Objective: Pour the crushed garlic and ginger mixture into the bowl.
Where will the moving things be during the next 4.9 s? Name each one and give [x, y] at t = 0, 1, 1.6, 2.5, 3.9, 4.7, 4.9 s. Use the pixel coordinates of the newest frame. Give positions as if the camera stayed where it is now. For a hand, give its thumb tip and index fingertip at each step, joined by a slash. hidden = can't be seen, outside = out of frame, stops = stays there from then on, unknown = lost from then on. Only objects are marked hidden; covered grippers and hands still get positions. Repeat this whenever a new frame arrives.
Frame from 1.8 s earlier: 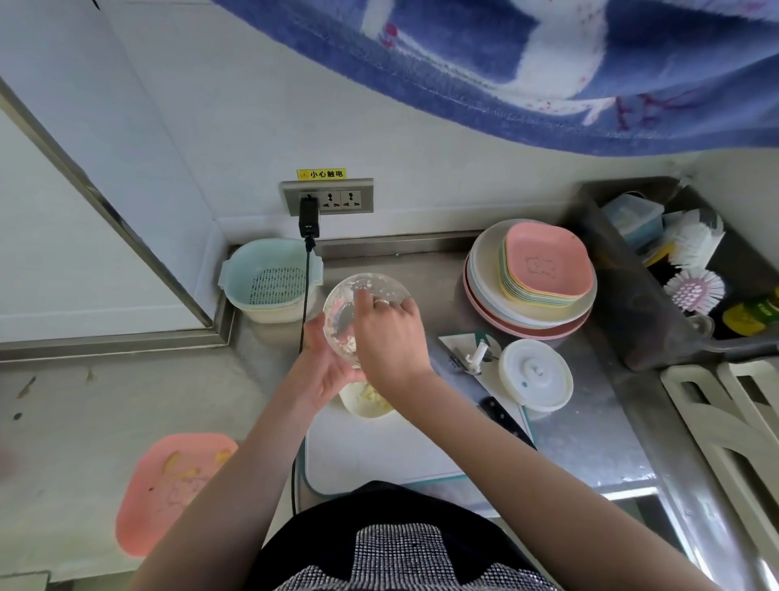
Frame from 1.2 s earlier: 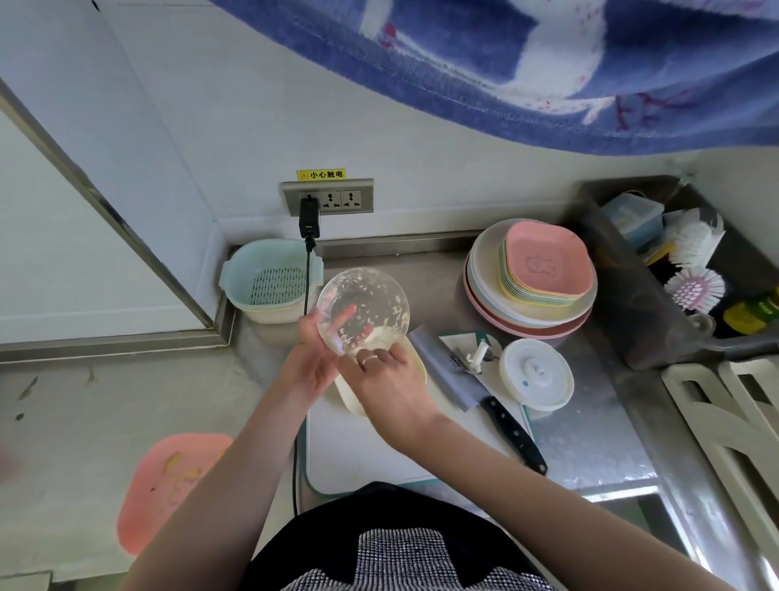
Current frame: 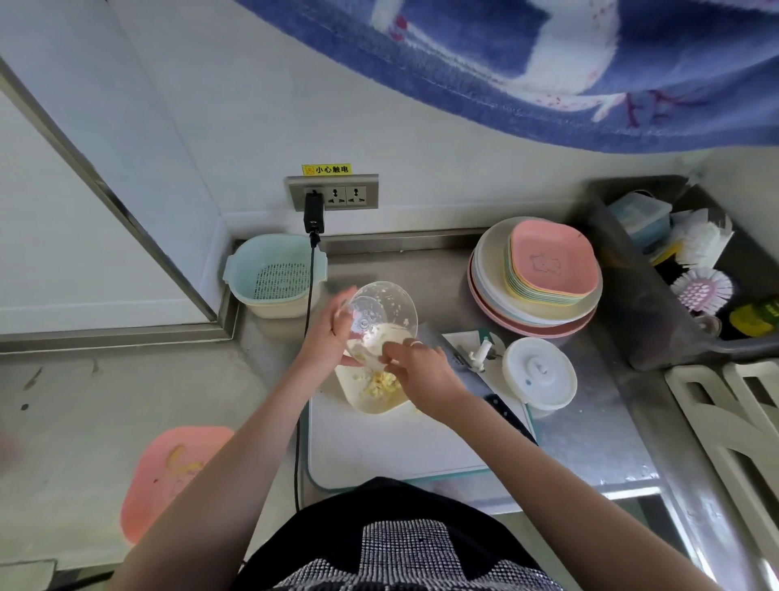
clear plastic chopper cup: [377, 322] [384, 312] [383, 309] [382, 317] [385, 310] [366, 307] [371, 323]
left hand: [350, 304]/[357, 287] [366, 314]/[355, 298] [360, 320]/[349, 295] [361, 338]/[354, 304] [365, 327]/[358, 297] [350, 310]/[336, 300] [346, 305]/[343, 310]
right hand: [392, 362]/[385, 361] [438, 336]/[425, 324] [423, 354]/[418, 349] [430, 367]/[423, 363] [420, 354]/[400, 335] [437, 348]/[422, 339] [413, 307]/[400, 298]

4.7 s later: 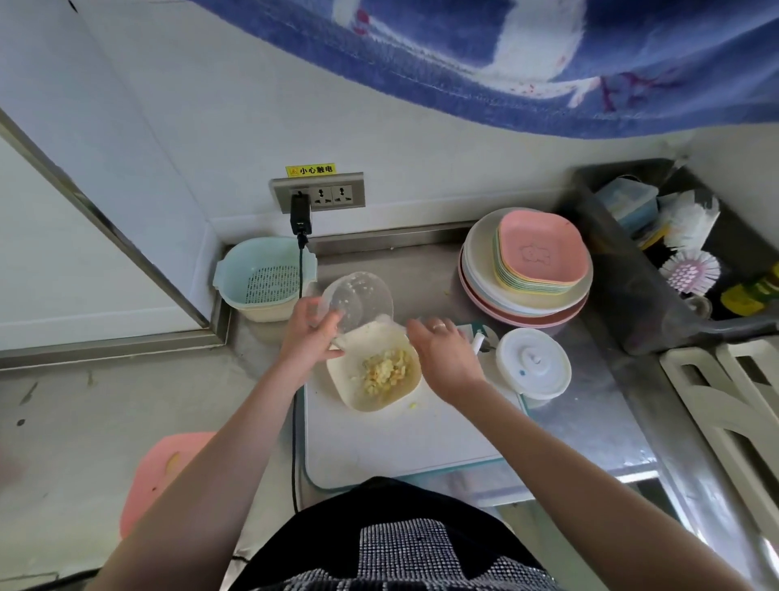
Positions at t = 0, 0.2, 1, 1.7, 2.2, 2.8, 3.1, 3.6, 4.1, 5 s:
clear plastic chopper cup: [357, 306] [361, 321] [358, 319] [362, 303] [365, 306] [372, 307] [362, 309] [366, 320] [375, 319] [382, 303]
left hand: [340, 310]/[326, 300] [335, 305]/[334, 310] [338, 299]/[341, 306] [346, 312]/[340, 291] [359, 334]/[340, 303] [366, 326]/[347, 299] [362, 317]/[339, 299] [348, 311]/[347, 310] [354, 319]/[348, 305] [366, 317]/[358, 283]
right hand: [429, 344]/[413, 335] [402, 304]/[389, 295] [397, 301]/[370, 294] [392, 335]/[384, 327] [430, 343]/[403, 323] [425, 329]/[406, 307] [427, 346]/[406, 327] [427, 332]/[403, 314] [425, 322]/[400, 303] [414, 360]/[393, 347]

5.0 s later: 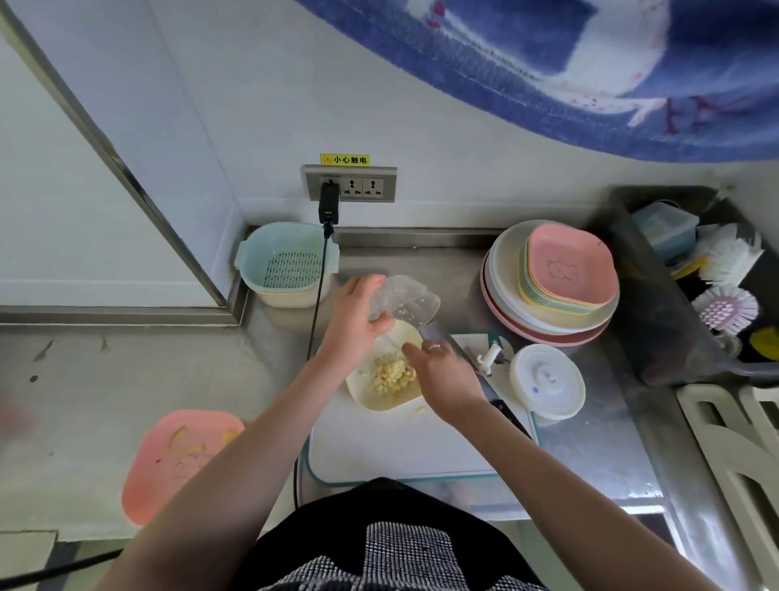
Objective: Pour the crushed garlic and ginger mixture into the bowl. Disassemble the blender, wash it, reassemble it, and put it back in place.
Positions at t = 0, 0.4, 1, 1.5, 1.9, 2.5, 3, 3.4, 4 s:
clear plastic chopper cup: [403, 303] [382, 297] [384, 340] [352, 329] [340, 323] [360, 345] [429, 375] [418, 381] [399, 379]
cream square bowl: [386, 368] [386, 368] [386, 368] [387, 365] [403, 345] [400, 286] stops
round white chopper lid: [548, 381] [548, 381] [548, 381] [548, 381] [548, 381] [548, 381] [545, 379] [517, 365] [409, 372]
left hand: [386, 315]/[381, 280] [363, 296]/[349, 278] [361, 322]/[359, 331] [331, 322]/[328, 327] [320, 316]/[318, 322] [336, 338]/[336, 345] [405, 359]/[404, 368] [392, 366]/[402, 376] [382, 350]/[402, 364]
right hand: [429, 365]/[408, 349] [426, 353]/[424, 357] [408, 321]/[427, 311] [438, 367]/[442, 374] [447, 365]/[439, 370] [454, 288]/[452, 304] [506, 386]/[548, 349] [480, 396]/[514, 321] [411, 374]/[422, 297]

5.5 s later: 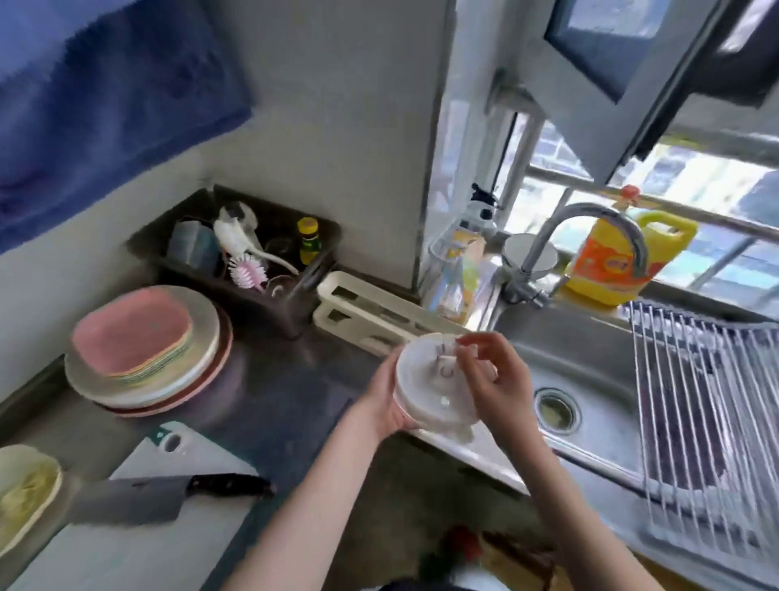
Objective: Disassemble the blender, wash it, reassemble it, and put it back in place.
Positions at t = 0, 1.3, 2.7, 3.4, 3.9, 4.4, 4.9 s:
clear plastic chopper cup: [428, 392] [541, 350] [537, 357] [560, 339] [605, 340] [596, 345] [587, 348]
round white chopper lid: [438, 379] [561, 338] [598, 405] [608, 405] stops
left hand: [413, 342]/[448, 362] [526, 344]/[540, 346] [518, 338]/[511, 345] [543, 323]/[535, 326] [603, 340]/[592, 321] [574, 337]/[579, 323] [562, 347]/[567, 330]
right hand: [457, 348]/[456, 345] [573, 405]/[561, 401] [595, 416]/[593, 425] [570, 310]/[559, 308] [631, 322]/[614, 331] [621, 348]/[604, 351] [616, 342]/[603, 357]

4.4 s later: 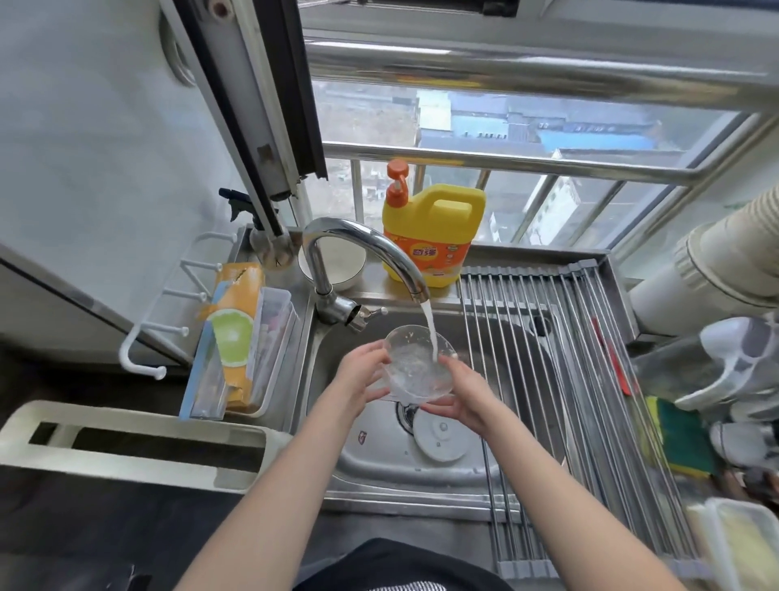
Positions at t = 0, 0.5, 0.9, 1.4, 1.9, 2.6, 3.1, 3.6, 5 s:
clear plastic chopper cup: [417, 363] [412, 367] [414, 370] [414, 370] [420, 362] [426, 344] [413, 367] [414, 371] [404, 373]
left hand: [390, 366]/[395, 343] [385, 376]/[390, 347] [391, 364]/[389, 365] [390, 349]/[391, 361] [389, 382]/[403, 348] [394, 351]/[385, 342] [392, 375]/[394, 356] [381, 351]/[386, 326] [389, 356]/[380, 339]
right hand: [444, 358]/[431, 362] [437, 353]/[432, 369] [445, 343]/[439, 350] [439, 340]/[439, 351] [444, 374]/[443, 354] [427, 375]/[441, 347] [421, 407]/[416, 396] [434, 371]/[434, 364] [421, 305]/[390, 317]

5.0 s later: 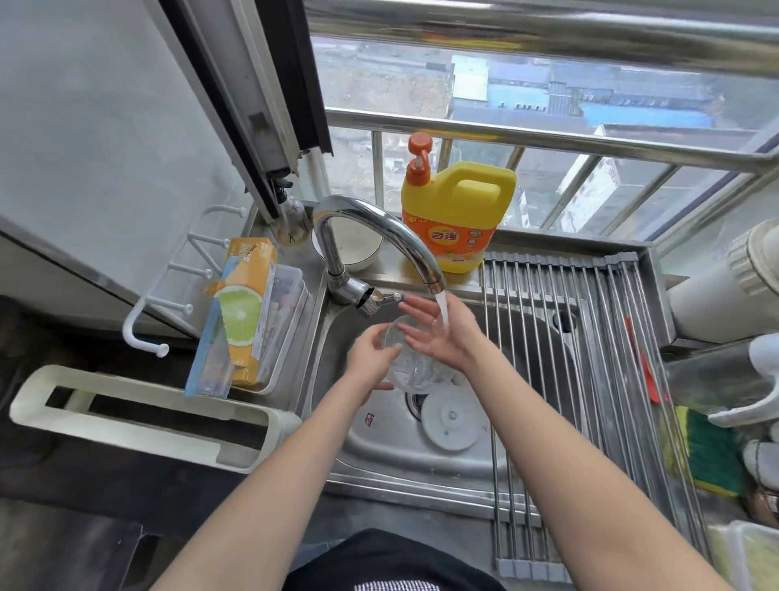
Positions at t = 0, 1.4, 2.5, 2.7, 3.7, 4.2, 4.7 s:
clear plastic chopper cup: [415, 362] [441, 340] [451, 357] [448, 354] [448, 334] [431, 338] [429, 352]
left hand: [400, 344]/[393, 325] [415, 357]/[421, 337] [454, 282]/[440, 305] [449, 314]/[466, 333] [415, 308]/[409, 316] [406, 341]/[412, 332] [391, 341]/[400, 335]
right hand: [437, 293]/[403, 302] [467, 341]/[456, 368] [465, 376]/[459, 385] [461, 370]/[457, 374] [482, 330]/[476, 343] [468, 334]/[457, 325] [446, 365]/[437, 364]

